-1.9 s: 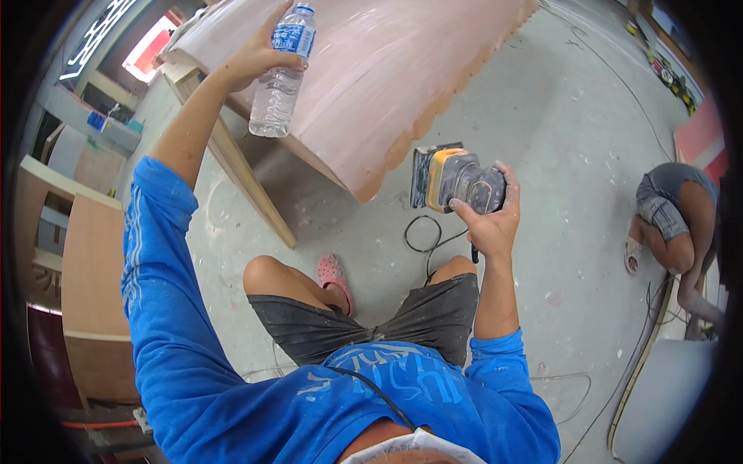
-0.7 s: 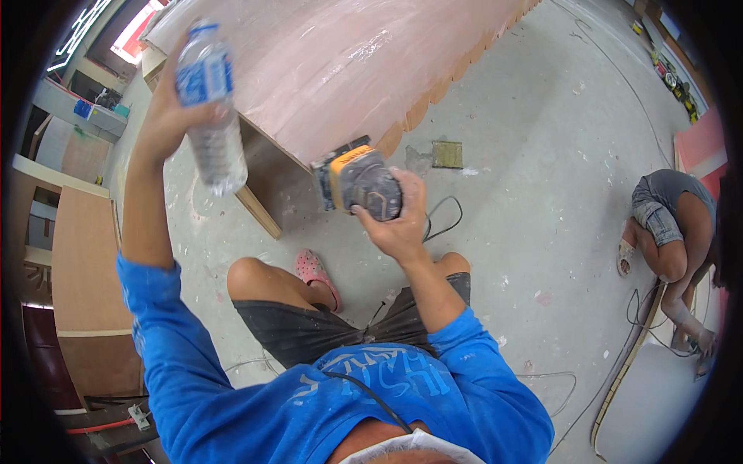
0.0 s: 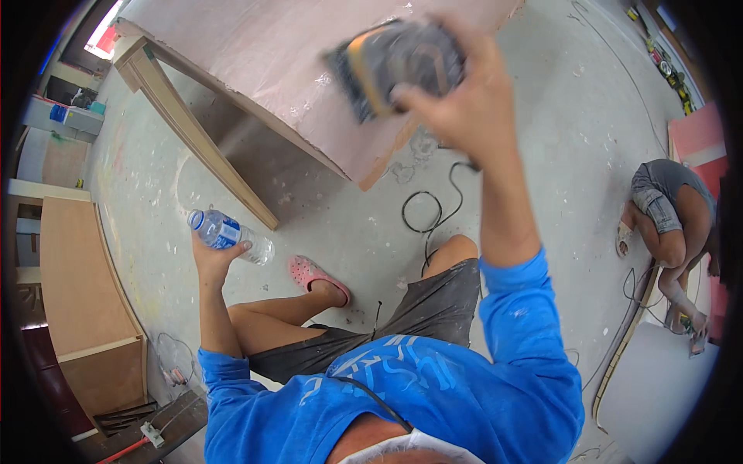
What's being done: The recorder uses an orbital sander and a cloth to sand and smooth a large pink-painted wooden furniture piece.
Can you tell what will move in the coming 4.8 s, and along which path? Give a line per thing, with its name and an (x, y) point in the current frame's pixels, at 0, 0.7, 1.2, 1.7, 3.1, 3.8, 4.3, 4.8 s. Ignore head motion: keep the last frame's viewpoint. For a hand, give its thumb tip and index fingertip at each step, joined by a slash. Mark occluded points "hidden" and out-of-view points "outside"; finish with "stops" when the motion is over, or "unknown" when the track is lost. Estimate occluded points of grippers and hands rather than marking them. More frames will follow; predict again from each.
clear plastic water bottle with blue label: (231, 237) (211, 255) (201, 262) (199, 257) (196, 272) (198, 273) (232, 236) (258, 230)
orange and gray corded sander: (395, 67) (431, 40) (434, 112) (434, 120) (416, 97) (393, 140) (409, 163) (372, 91)
left hand: (244, 246)/(210, 212) (222, 254)/(196, 235) (206, 260)/(181, 246) (201, 255)/(177, 243) (197, 269)/(174, 258) (200, 273)/(180, 262) (248, 240)/(228, 228) (271, 236)/(254, 219)
right hand: (412, 89)/(442, 19) (448, 47)/(485, 4) (430, 128)/(482, 106) (423, 146)/(477, 113) (420, 118)/(480, 63) (392, 173)/(442, 117) (401, 191)/(459, 159) (385, 104)/(416, 12)

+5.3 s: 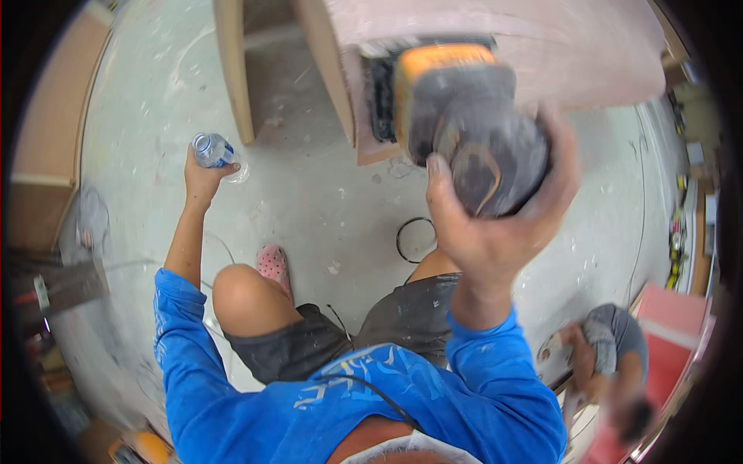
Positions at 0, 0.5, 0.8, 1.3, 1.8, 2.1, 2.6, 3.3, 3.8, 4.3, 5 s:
clear plastic water bottle with blue label: (219, 157) (260, 208) (277, 202) (277, 227) (243, 232) (249, 268) (264, 256) (248, 247) (240, 251) (241, 251) (243, 242)
orange and gray corded sander: (455, 119) (440, 158) (435, 147) (486, 128) (429, 165) (513, 115) (467, 153) (499, 144) (570, 102) (511, 124) (495, 115)
left hand: (235, 166)/(212, 145) (278, 217)/(254, 198) (294, 209)/(267, 191) (293, 234)/(267, 214) (265, 244)/(233, 215) (276, 279)/(232, 245) (289, 270)/(246, 233) (265, 257)/(229, 230) (264, 263)/(231, 232) (265, 267)/(236, 234) (267, 257)/(239, 225)
right hand: (441, 156)/(549, 104) (417, 177)/(506, 182) (416, 169)/(506, 167) (468, 141)/(570, 125) (411, 182)/(464, 183) (493, 128)/(569, 122) (448, 164)/(501, 166) (479, 156)/(533, 161) (555, 104)/(611, 113) (502, 134)/(540, 138) (471, 133)/(538, 122)

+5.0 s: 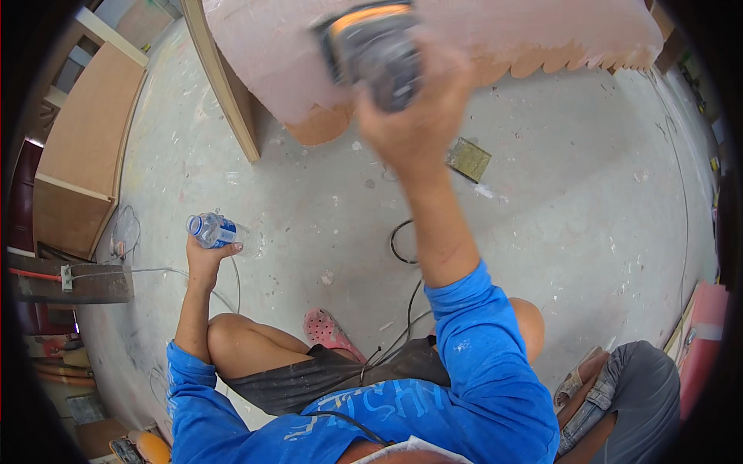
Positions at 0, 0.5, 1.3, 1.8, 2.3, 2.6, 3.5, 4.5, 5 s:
clear plastic water bottle with blue label: (217, 232) (202, 256) (205, 251) (209, 238) (206, 241) (208, 241) (213, 235) (203, 228) (202, 232)
orange and gray corded sander: (374, 49) (420, 39) (408, 19) (406, 85) (288, 111) (409, 82) (480, 70) (311, 100) (359, 105)
left hand: (237, 247)/(216, 218) (220, 266)/(198, 240) (221, 260)/(199, 235) (227, 252)/(204, 227) (216, 250)/(196, 226) (219, 251)/(200, 227) (223, 248)/(203, 221) (218, 239)/(194, 213) (215, 238)/(193, 217)
right hand: (373, 82)/(419, 33) (414, 59)/(487, 32) (399, 35)/outside (397, 105)/(456, 82) (304, 146)/(308, 114) (400, 106)/(457, 80) (467, 84)/(527, 77) (303, 140)/(310, 116) (353, 130)/(391, 106)

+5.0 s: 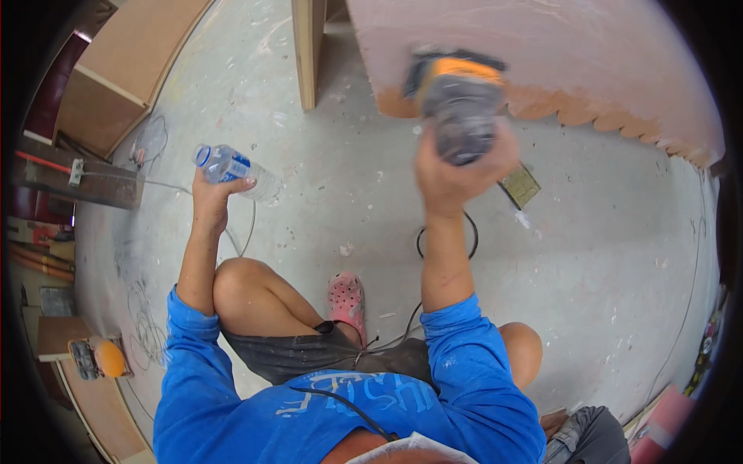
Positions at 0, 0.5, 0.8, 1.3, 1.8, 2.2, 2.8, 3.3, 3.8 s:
clear plastic water bottle with blue label: (236, 172) (248, 163) (249, 166) (254, 166) (276, 160) (285, 158) (271, 153) (269, 161) (268, 158)
orange and gray corded sander: (460, 102) (454, 109) (475, 91) (466, 86) (475, 88) (316, 94) outside outside hidden
left hand: (249, 183)/(229, 153) (262, 175)/(242, 144) (263, 178)/(243, 147) (270, 180)/(250, 149) (290, 172)/(272, 141) (304, 172)/(281, 142) (285, 168)/(260, 140) stops
right hand: (440, 123)/(497, 121) (432, 126)/(512, 134) (449, 109)/(536, 120) (440, 111)/(527, 114) (448, 126)/(582, 122) (344, 162)/(362, 15) unknown

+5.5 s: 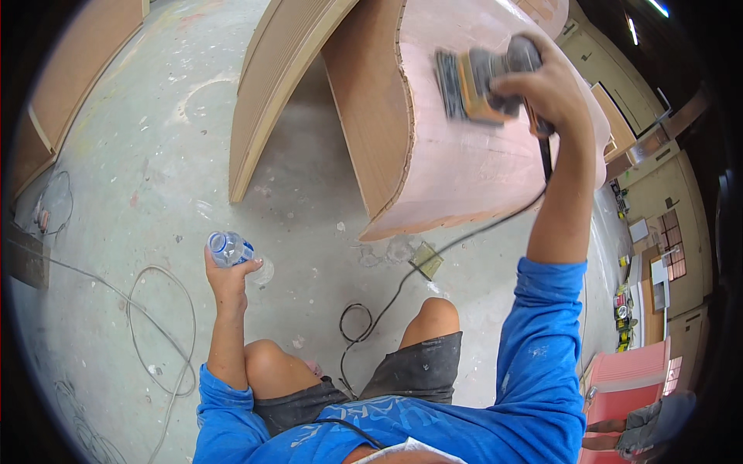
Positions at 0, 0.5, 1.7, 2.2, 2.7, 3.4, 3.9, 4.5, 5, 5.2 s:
clear plastic water bottle with blue label: (238, 254) hidden (239, 257) (253, 258) (258, 256) (221, 291) (254, 288) (369, 265) (513, 148) (518, 126)
orange and gray corded sander: (488, 81) (446, 61) (481, 130) (519, 165) (497, 184) (520, 205) (511, 206) (478, 223) (517, 205) (504, 211)
right hand: (501, 82)/(519, 42) (461, 48)/(476, 14) (498, 147)/(521, 102) (525, 178)/(552, 146) (485, 201)/(526, 168) (508, 212)/(541, 211) (496, 215)/(535, 213) (458, 237)/(495, 232) (509, 213)/(536, 216) (490, 219)/(525, 218)

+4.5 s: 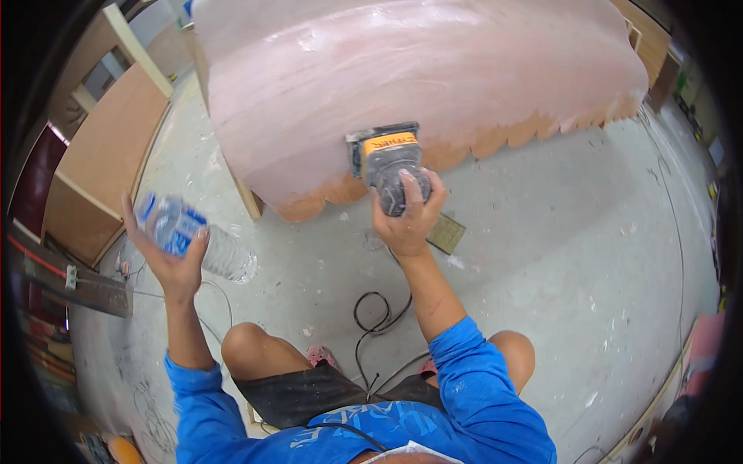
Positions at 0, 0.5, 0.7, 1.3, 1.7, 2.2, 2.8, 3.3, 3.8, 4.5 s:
clear plastic water bottle with blue label: (195, 237) (291, 66) (331, 33) (321, 10) (319, 9) (328, 24) (189, 121) (216, 261) (224, 278) (251, 262)
orange and gray corded sander: (390, 164) (480, 122) (445, 134) (486, 138) (454, 138) (477, 140) (450, 137) (387, 128) (482, 66) (382, 47)
left hand: (199, 230)/(134, 193) (321, 33)/outside outside outside outside outside (176, 95)/(173, 36) (212, 264)/(195, 212) (234, 286)/(221, 255) (253, 275)/(244, 248)
right hand: (382, 189)/(411, 167) (473, 136)/(522, 127) (438, 154)/(484, 132) (473, 154)/(520, 142) (433, 161)/(473, 138) (460, 159)/(502, 144) (439, 157)/(484, 138) (387, 159)/(401, 117) (491, 76)/(518, 58) (383, 39)/(414, 3)

